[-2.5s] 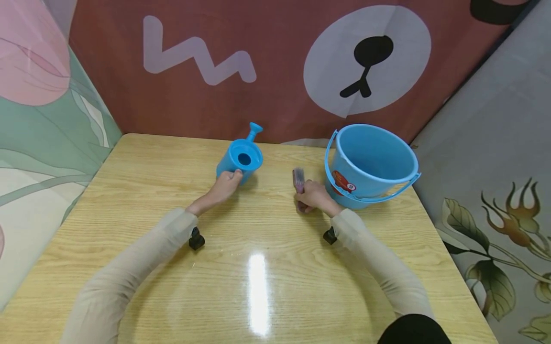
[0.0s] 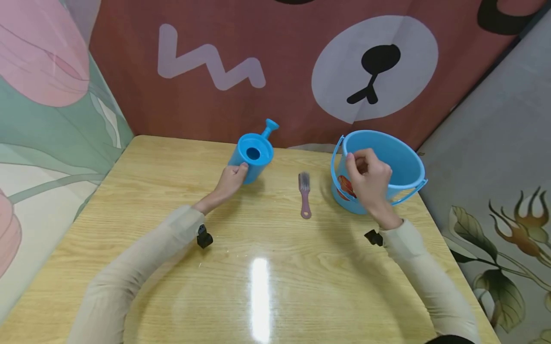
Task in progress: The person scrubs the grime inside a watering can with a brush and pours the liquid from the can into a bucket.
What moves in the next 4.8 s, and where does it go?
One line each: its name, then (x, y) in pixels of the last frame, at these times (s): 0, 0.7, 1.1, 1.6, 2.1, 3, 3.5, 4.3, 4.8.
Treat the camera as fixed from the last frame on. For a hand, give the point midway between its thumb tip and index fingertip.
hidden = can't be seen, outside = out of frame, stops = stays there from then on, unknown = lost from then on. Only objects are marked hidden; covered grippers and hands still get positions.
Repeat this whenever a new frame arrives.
blue watering can: (251, 158) (253, 159) (254, 158) (254, 157) (256, 158) (260, 152) (262, 147) (277, 135) (290, 131)
left hand: (245, 174) (246, 174) (246, 175) (247, 174) (248, 174) (254, 168) (257, 163) (274, 152) (288, 148)
right hand: (353, 157) (397, 145) (418, 146) (430, 153) (427, 160) (423, 160) (423, 160) stops

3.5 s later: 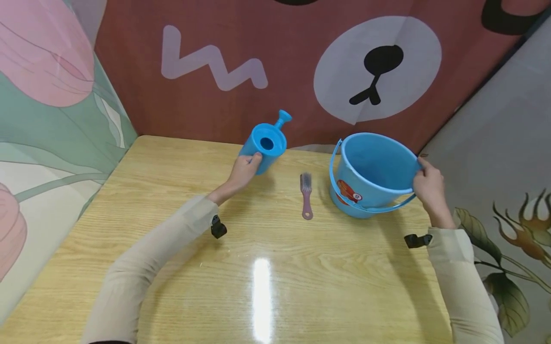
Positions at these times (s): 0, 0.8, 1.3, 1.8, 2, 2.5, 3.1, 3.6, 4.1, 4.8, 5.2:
blue watering can: (263, 147) (279, 136) (291, 131) (303, 129) (308, 130) (320, 131) (327, 131) (327, 130) (328, 130) stops
left hand: (258, 163) (275, 152) (289, 149) (303, 148) (308, 149) (323, 152) (334, 153) (336, 153) stops

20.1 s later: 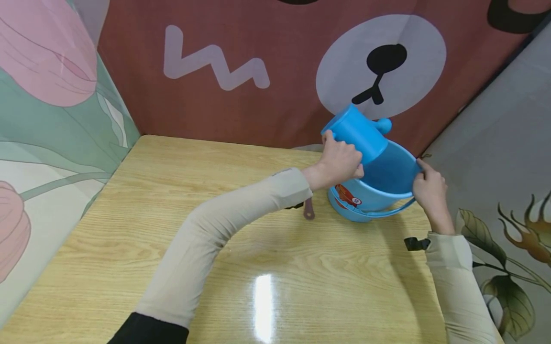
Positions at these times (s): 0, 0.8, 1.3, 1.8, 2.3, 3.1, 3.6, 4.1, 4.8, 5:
blue watering can: (357, 134) (359, 136) (361, 137) (362, 138) (362, 138) (371, 135) (376, 136) (378, 137) stops

